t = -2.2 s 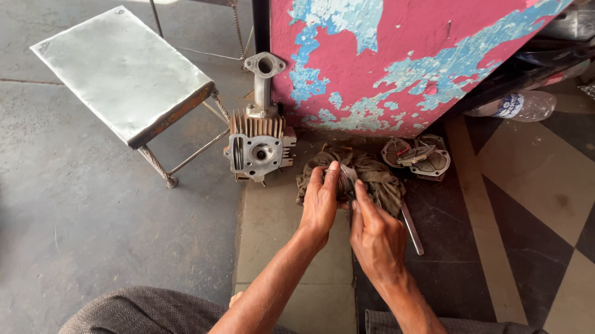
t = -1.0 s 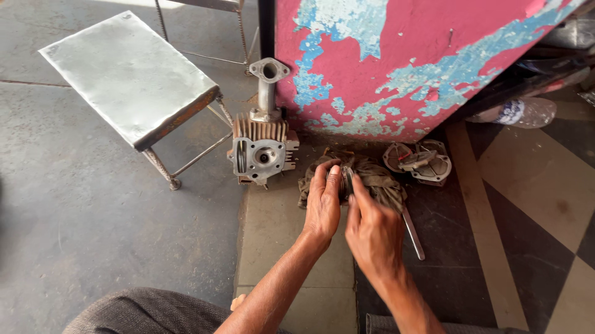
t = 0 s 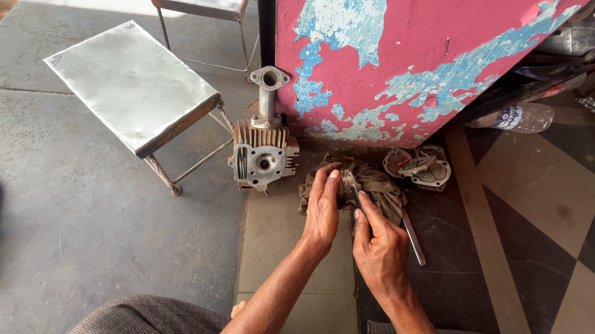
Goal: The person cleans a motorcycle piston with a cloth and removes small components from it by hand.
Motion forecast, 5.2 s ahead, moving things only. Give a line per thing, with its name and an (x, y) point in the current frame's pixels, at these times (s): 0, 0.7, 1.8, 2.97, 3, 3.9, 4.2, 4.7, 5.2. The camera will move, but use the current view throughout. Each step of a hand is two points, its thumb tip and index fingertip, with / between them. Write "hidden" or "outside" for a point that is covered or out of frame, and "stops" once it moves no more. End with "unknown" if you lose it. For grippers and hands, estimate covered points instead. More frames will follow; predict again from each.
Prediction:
left hand: (333, 172)/(342, 166) (332, 169)/(342, 172) (328, 167)/(330, 171) (328, 167)/(342, 179) (328, 167)/(343, 180) (332, 169)/(342, 164) stops
right hand: (358, 212)/(362, 192) (357, 216)/(365, 193) (352, 204)/(356, 182) (358, 210)/(360, 191) (358, 209)/(360, 190) (364, 205)/(366, 186) (358, 208)/(361, 189) (359, 205)/(364, 186) (356, 204)/(361, 184)

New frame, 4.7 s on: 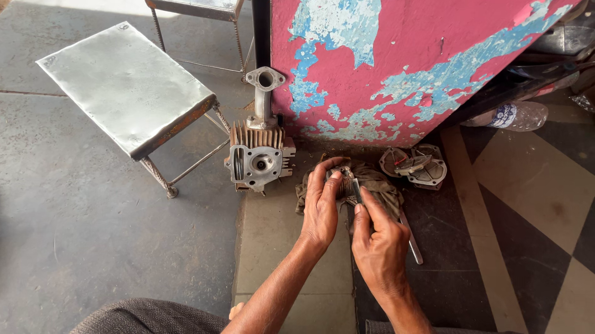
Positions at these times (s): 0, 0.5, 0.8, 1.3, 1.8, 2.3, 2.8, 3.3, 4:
flat metal scraper blade: (357, 190) (354, 189) (352, 189) (348, 177) (349, 176) (367, 185) (372, 186) (370, 188) (363, 185)
right hand: (358, 206)/(363, 187) (355, 205)/(360, 185) (354, 207)/(358, 186) (349, 200)/(354, 180) (349, 200)/(353, 177) (370, 199)/(365, 183) (376, 202)/(371, 185) (372, 206)/(373, 183) (366, 200)/(366, 178)

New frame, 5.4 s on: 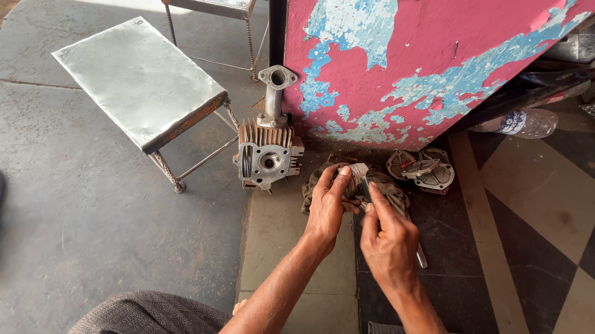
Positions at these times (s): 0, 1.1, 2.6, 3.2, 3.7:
flat metal scraper blade: (365, 189) (370, 192) (386, 185) (372, 193) (360, 193)
left hand: (346, 169)/(352, 167) (344, 166)/(347, 163) (335, 164)/(347, 172) (335, 161)/(353, 181) (332, 163)/(346, 191)
right hand: (370, 204)/(373, 183) (374, 208)/(376, 187) (387, 203)/(386, 181) (374, 213)/(374, 190) (367, 211)/(366, 189)

